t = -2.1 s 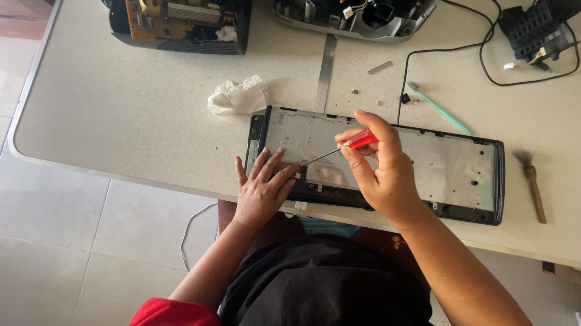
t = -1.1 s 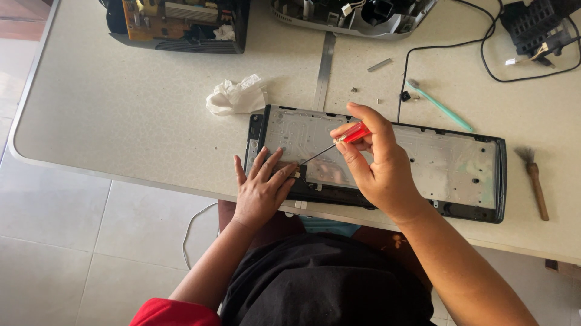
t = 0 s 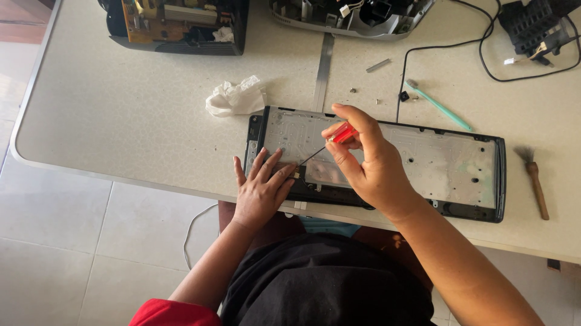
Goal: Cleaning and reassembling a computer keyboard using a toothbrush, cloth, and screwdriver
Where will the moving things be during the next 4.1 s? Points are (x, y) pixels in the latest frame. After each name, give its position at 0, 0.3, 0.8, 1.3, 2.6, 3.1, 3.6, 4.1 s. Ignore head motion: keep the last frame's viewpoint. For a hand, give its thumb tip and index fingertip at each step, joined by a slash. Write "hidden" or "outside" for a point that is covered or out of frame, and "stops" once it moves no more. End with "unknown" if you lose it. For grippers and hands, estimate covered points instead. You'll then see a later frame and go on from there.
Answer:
red-handled screwdriver: (333, 140) (322, 137) (316, 139) (321, 141) (319, 143) (328, 142) (325, 143) (330, 142)
right hand: (328, 145)/(335, 107) (315, 134)/(319, 102) (313, 138)/(315, 117) (315, 137)/(314, 116) (321, 142)/(301, 118) (315, 141)/(308, 110) (316, 142)/(315, 119) (336, 135)/(320, 115)

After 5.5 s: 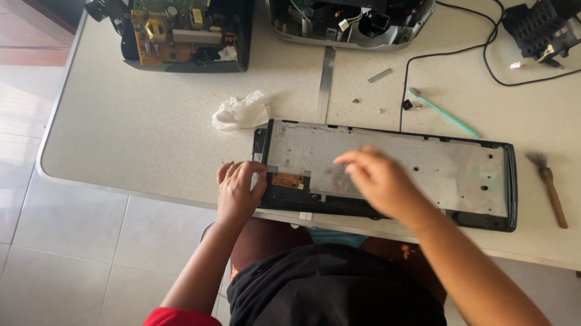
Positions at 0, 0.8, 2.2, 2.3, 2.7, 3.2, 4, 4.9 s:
transparent keyboard membrane sheet: (397, 160) (397, 160) (388, 158) (390, 158) (368, 170) (371, 170) (392, 161) (394, 163)
left hand: (266, 174)/(264, 171) (274, 174)/(274, 175) (275, 181)/(272, 170) (273, 178)/(270, 163) (270, 183)/(268, 173) (271, 188)/(269, 180) stops
right hand: (355, 169)/(340, 162) (314, 190)/(308, 184) (327, 146)/(329, 127) (329, 145)/(329, 129) (330, 139)/(331, 130) (328, 135)/(327, 134) (328, 148)/(328, 126) (328, 147)/(334, 132)

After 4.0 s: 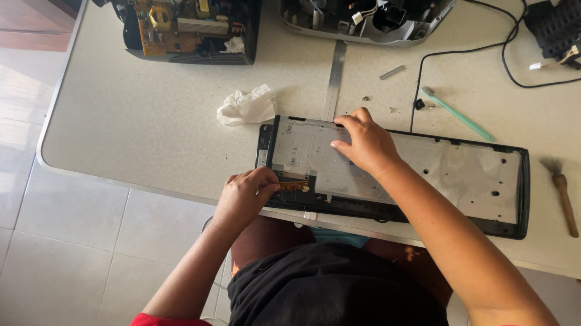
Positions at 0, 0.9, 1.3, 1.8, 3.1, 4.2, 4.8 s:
red-handled screwdriver: hidden hidden hidden (407, 122) hidden (327, 122) (338, 120)
transparent keyboard membrane sheet: (405, 163) (406, 164) (407, 163) (394, 169) (391, 170) (363, 171) (376, 172)
right hand: (336, 146)/(337, 123) (336, 145)/(344, 129) (329, 146)/(339, 127) (393, 129)/(391, 120) (500, 154)/(499, 156) (322, 132)/(323, 123) (324, 133)/(325, 127)

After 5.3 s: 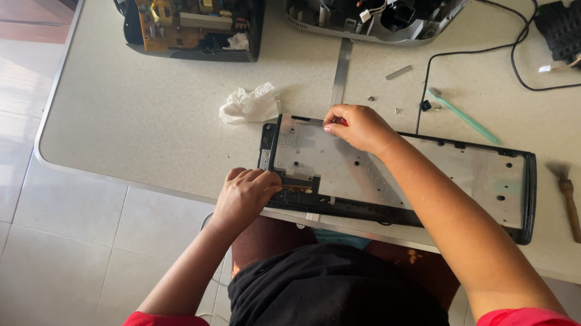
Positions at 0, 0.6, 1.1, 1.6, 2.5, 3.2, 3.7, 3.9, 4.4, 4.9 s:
red-handled screwdriver: (341, 121) (347, 124) (351, 126) (363, 145) (386, 181) (402, 198) (395, 203) (395, 205) (391, 209) (388, 213)
transparent keyboard membrane sheet: (379, 172) (373, 175) (383, 173) (372, 178) (400, 174) stops
left hand: (281, 188)/(277, 185) (280, 188)/(276, 183) (280, 188)/(276, 183) (280, 186)/(277, 181) (282, 185)/(278, 180) (287, 175)/(282, 172) (287, 174)/(283, 172) (287, 172)/(284, 171) (269, 167)/(271, 160) (281, 179)/(283, 176)
right hand: (330, 131)/(329, 128) (322, 146)/(328, 126) (323, 141)/(333, 128) (317, 147)/(328, 127) (310, 181)/(314, 180) (320, 175)/(318, 174) (314, 182)/(315, 177) (314, 180)/(314, 176) (367, 152)/(359, 142) (310, 190)/(303, 184)

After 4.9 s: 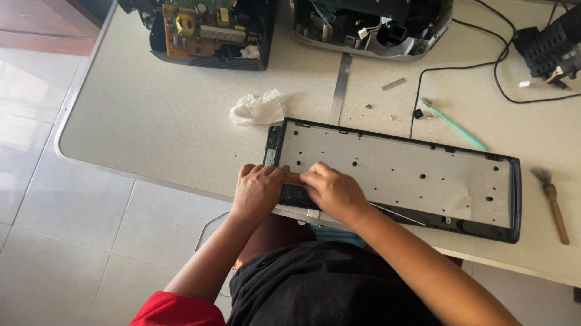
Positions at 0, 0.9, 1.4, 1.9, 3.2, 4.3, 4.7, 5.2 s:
red-handled screwdriver: (381, 207) hidden hidden (383, 206) (462, 196) (478, 171) (477, 146) (467, 130)
left hand: (283, 176)/(285, 174) (281, 176)/(282, 176) (283, 176)/(287, 178) (286, 178)/(291, 178) (337, 214)/(338, 207) (343, 206)/(347, 198) (343, 194)/(347, 187) (343, 191)/(346, 184)
right hand: (309, 186)/(303, 180) (302, 184)/(302, 175) (307, 184)/(305, 173) (315, 178)/(312, 177) (562, 151)/(566, 139) outside outside outside/(565, 62)

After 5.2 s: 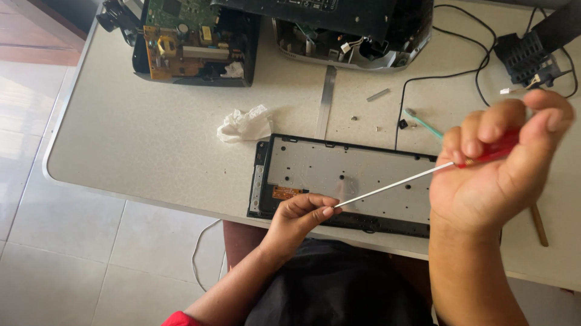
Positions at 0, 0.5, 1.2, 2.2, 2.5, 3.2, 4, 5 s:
red-handled screwdriver: (440, 168) (393, 159) (331, 165) (315, 169) (310, 176) (307, 180) (304, 186) (307, 187)
small orange circuit board: (286, 193) (286, 193) (296, 195) (298, 193) (299, 196) hidden hidden hidden
left hand: (331, 210)/(334, 203) (315, 200)/(316, 185) (302, 206)/(297, 191) (301, 196)/(297, 189) (300, 193)/(299, 188) (304, 189)/(300, 183) stops
right hand: (552, 114)/(528, 107) (481, 127)/(435, 116) (367, 144)/(325, 157) (334, 157)/(299, 164) (316, 169)/(299, 148) (296, 187)/(289, 168) (309, 194)/(289, 170) (296, 196)/(302, 179)

